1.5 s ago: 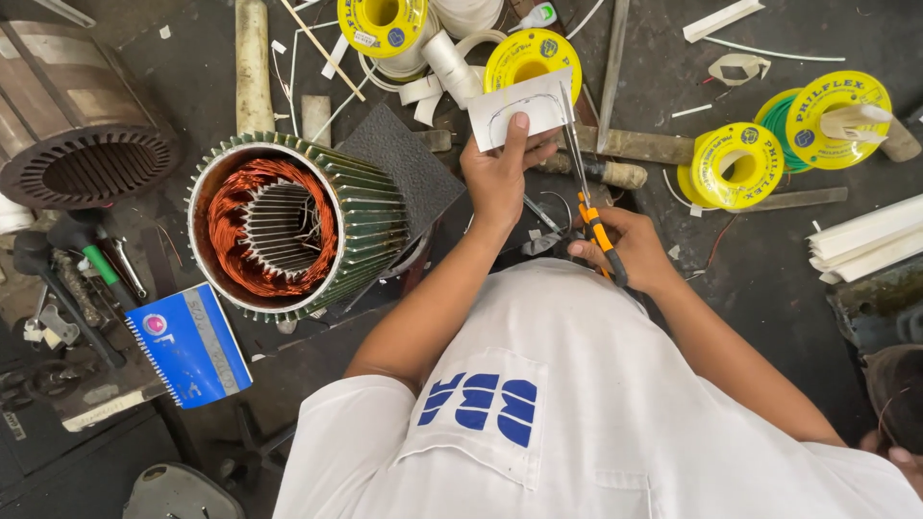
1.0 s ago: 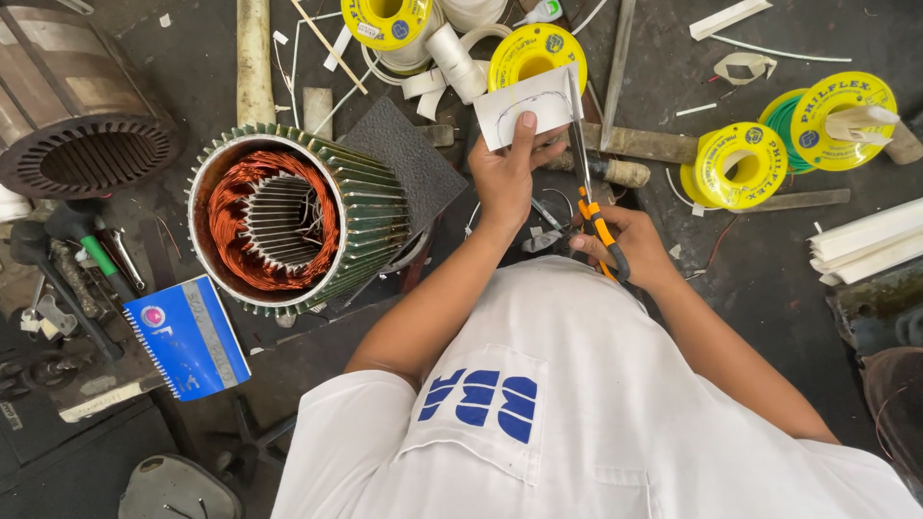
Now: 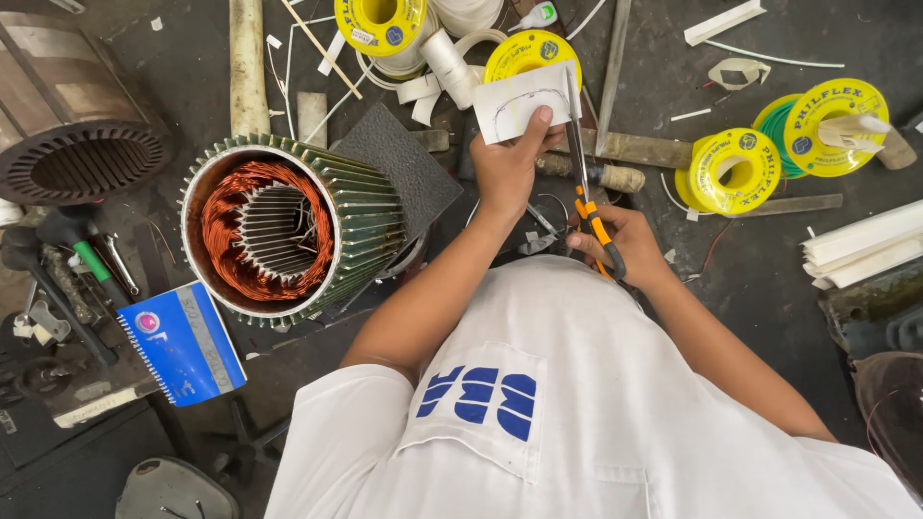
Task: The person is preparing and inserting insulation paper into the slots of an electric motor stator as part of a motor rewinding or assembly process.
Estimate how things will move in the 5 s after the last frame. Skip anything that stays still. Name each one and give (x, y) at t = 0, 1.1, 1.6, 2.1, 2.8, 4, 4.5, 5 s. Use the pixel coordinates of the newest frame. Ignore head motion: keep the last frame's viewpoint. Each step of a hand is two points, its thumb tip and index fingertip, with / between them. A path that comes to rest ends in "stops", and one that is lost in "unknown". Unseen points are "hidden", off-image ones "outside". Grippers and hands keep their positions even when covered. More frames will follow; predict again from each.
white insulation paper piece: (526, 104) (545, 111) (550, 121) (551, 118) (543, 117) (553, 126) (561, 138) (556, 133)
left hand: (545, 108)/(539, 105) (565, 117)/(556, 115) (570, 123)/(559, 123) (567, 125)/(549, 121) (557, 132)/(555, 155) (561, 145)/(554, 161) (557, 144)/(556, 175) (552, 140)/(552, 172)

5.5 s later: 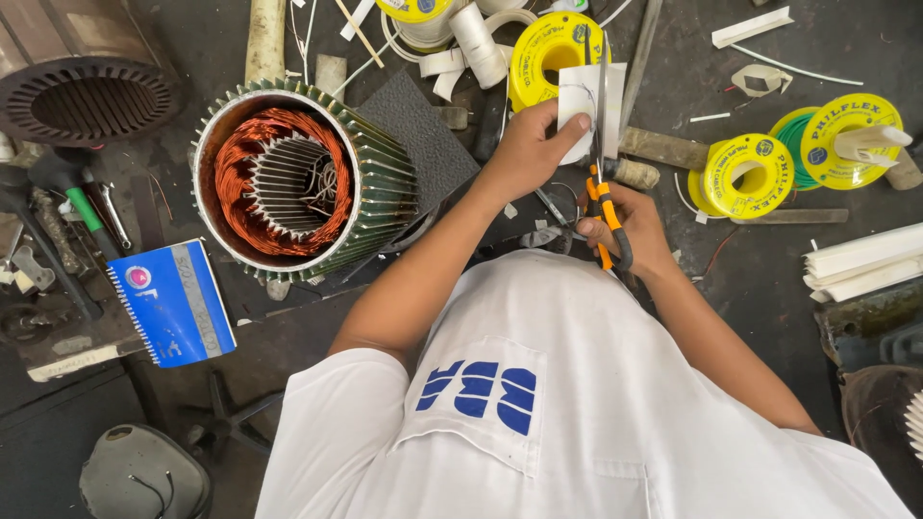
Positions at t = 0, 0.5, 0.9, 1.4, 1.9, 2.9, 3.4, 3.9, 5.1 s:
orange-handled scissors: (600, 177) (604, 175) (606, 170) (604, 173) (604, 173) (602, 187) (600, 192) (597, 195) (551, 192)
white insulation paper piece: (587, 110) (599, 118) (601, 109) (600, 111) (597, 119) (577, 130) (575, 135) (563, 137) (491, 185)
left hand: (587, 114)/(586, 133) (601, 110)/(600, 125) (600, 109)/(604, 120) (591, 106)/(592, 128) (592, 118)/(589, 140) (569, 130)/(576, 126) (571, 136)/(576, 130) (561, 141)/(565, 140) (494, 186)/(475, 175)
right hand: (575, 219)/(578, 205) (579, 214)/(582, 208) (580, 209)/(586, 199) (580, 210)/(582, 197) (580, 209)/(584, 204) (583, 230)/(588, 212) (582, 236)/(586, 217) (580, 240)/(586, 222) (572, 215)/(566, 199)

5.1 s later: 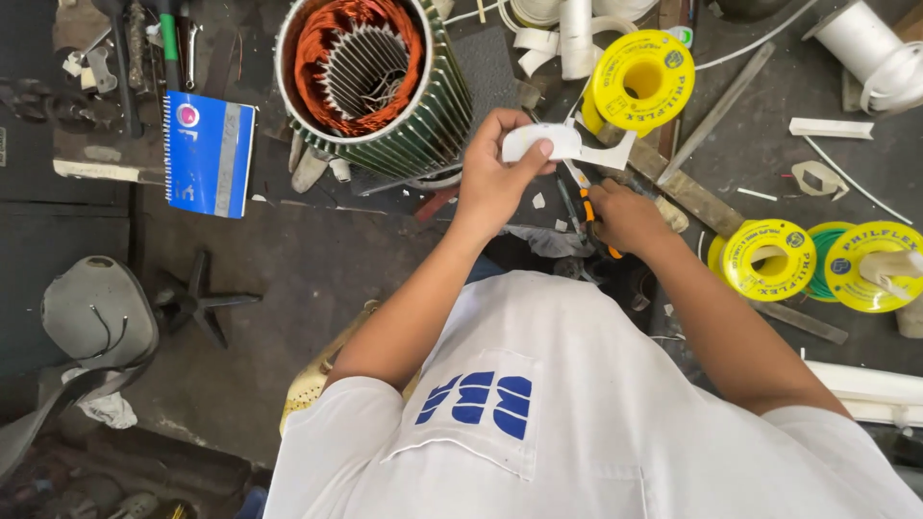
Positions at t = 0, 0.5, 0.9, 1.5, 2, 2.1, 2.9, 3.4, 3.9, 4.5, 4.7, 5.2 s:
orange-handled scissors: (588, 199) (569, 180) stops
white insulation paper piece: (542, 141) (308, 88) (310, 18) (357, 22) (361, 25) (367, 48) (363, 11) (340, 7) outside outside outside hidden
green finned stator with copper windings: (372, 79) (372, 79) (371, 80) (409, 85) (408, 85) (409, 83) (412, 86) (425, 87) (425, 84) (439, 78) (443, 81) (435, 82)
white paper offcut: (611, 153) (505, 130) stops
left hand: (545, 142)/(532, 128) (288, 86)/(288, 78) outside (282, 21)/(293, 4) (282, 23)/(289, 7) (280, 24)/(287, 13) (281, 23)/(287, 13) (283, 20)/(289, 8) (276, 4)/outside outside outside outside
right hand: (598, 226)/(599, 209) (545, 139)/(551, 135) (350, 17)/(335, 10) (369, 33)/(361, 37) (367, 37)/(367, 45) (372, 35)/(372, 47) (388, 23)/(372, 28) outside outside outside outside outside

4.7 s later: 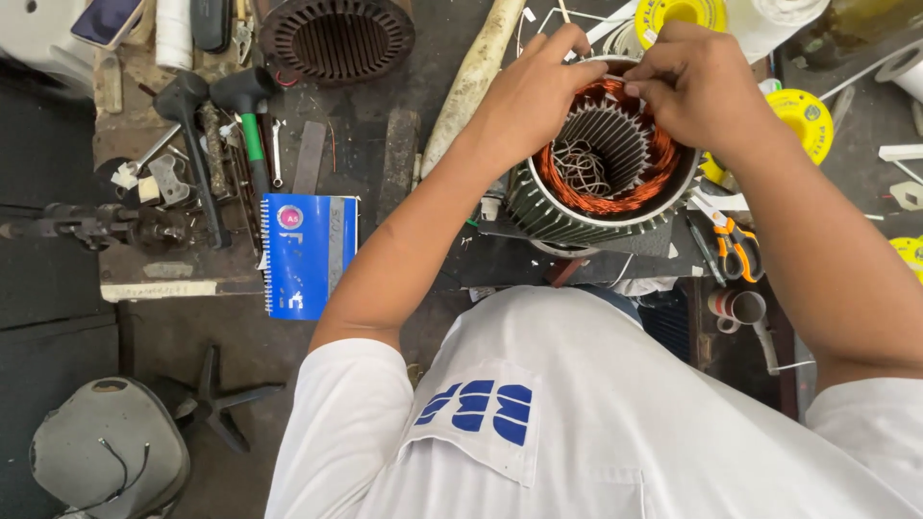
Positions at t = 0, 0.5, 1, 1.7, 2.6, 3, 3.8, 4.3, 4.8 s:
white insulation paper piece: (613, 78) hidden hidden hidden (591, 93) (591, 93) hidden hidden hidden
left hand: (573, 80)/(598, 74) (622, 64)/(622, 71) (590, 67)/(613, 62) (581, 82)/(596, 72) (558, 96)/(572, 89) (556, 87)/(565, 86) (513, 117)/(544, 95) (556, 94)/(563, 89) (565, 106)/(605, 84)
right hand: (634, 82)/(631, 84) (656, 86)/(647, 83) (629, 84)/(634, 85) (617, 85)/(621, 90) (636, 53)/(610, 59) (637, 48)/(615, 57) (640, 49)/(616, 51) (592, 81)/(585, 72) (631, 99)/(615, 90)

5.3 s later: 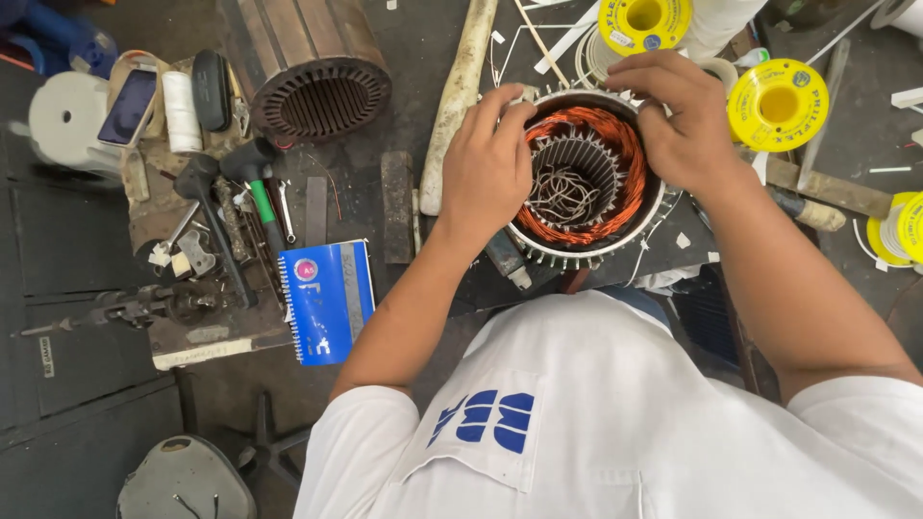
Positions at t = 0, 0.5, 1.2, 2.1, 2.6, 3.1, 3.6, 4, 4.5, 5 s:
orange-handled scissors: (732, 214) (732, 214) (732, 214) (732, 214) (732, 214) (732, 214) (750, 213) (735, 210) (774, 216) (833, 227)
white insulation paper piece: hidden hidden hidden hidden (558, 124) (683, 103) (795, 190) (810, 174) (800, 150) (874, 141)
green finned stator with copper windings: (580, 176) (580, 179) (584, 179) (576, 180) (578, 183) (608, 192) (583, 188) stops
left hand: (519, 132)/(532, 109) (563, 141)/(595, 106) (553, 163)/(603, 113) (543, 159)/(535, 91) (526, 134)/(527, 136) (697, 160)/(655, 85) (802, 186)/(792, 193) (815, 196)/(792, 139) (824, 170)/(809, 142) (910, 163)/(879, 140)
right hand: (654, 106)/(609, 86) (647, 135)/(609, 119) (655, 171)/(627, 145) (642, 209)/(606, 106) (566, 136)/(558, 123) (705, 129)/(713, 144) (772, 238)/(776, 211) (760, 239)/(773, 206) (805, 256)/(802, 218) (837, 287)/(803, 255)

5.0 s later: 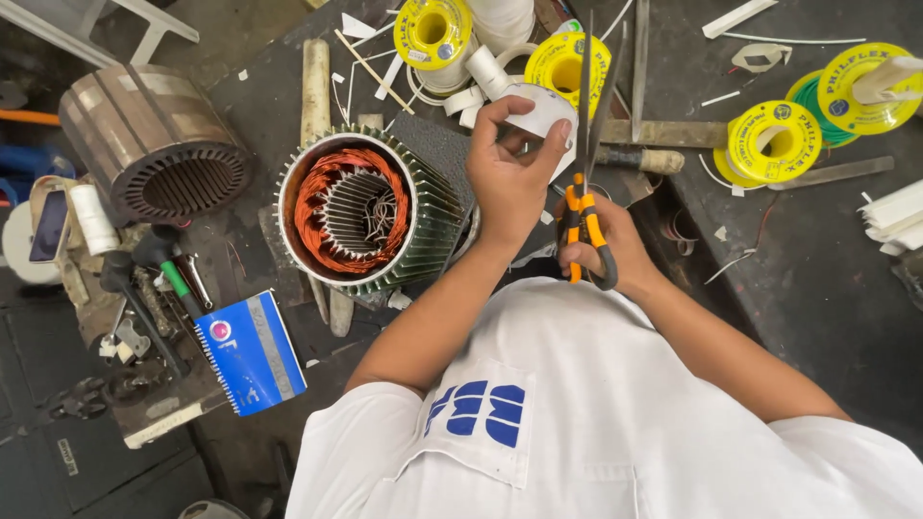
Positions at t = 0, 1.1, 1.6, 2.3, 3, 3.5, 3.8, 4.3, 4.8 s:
white insulation paper piece: (545, 112) (528, 115) (532, 114) (529, 110) (526, 106) (526, 104) (532, 114) stops
left hand: (562, 128)/(532, 114) (552, 129)/(518, 117) (554, 130)/(522, 116) (549, 128)/(524, 113) (542, 131)/(525, 99) (539, 129)/(525, 101) (545, 141)/(531, 107) (542, 143)/(537, 103) (540, 147)/(541, 106)
right hand: (560, 248)/(559, 220) (544, 243)/(549, 205) (539, 236)/(545, 217) (544, 235)/(553, 223) stops

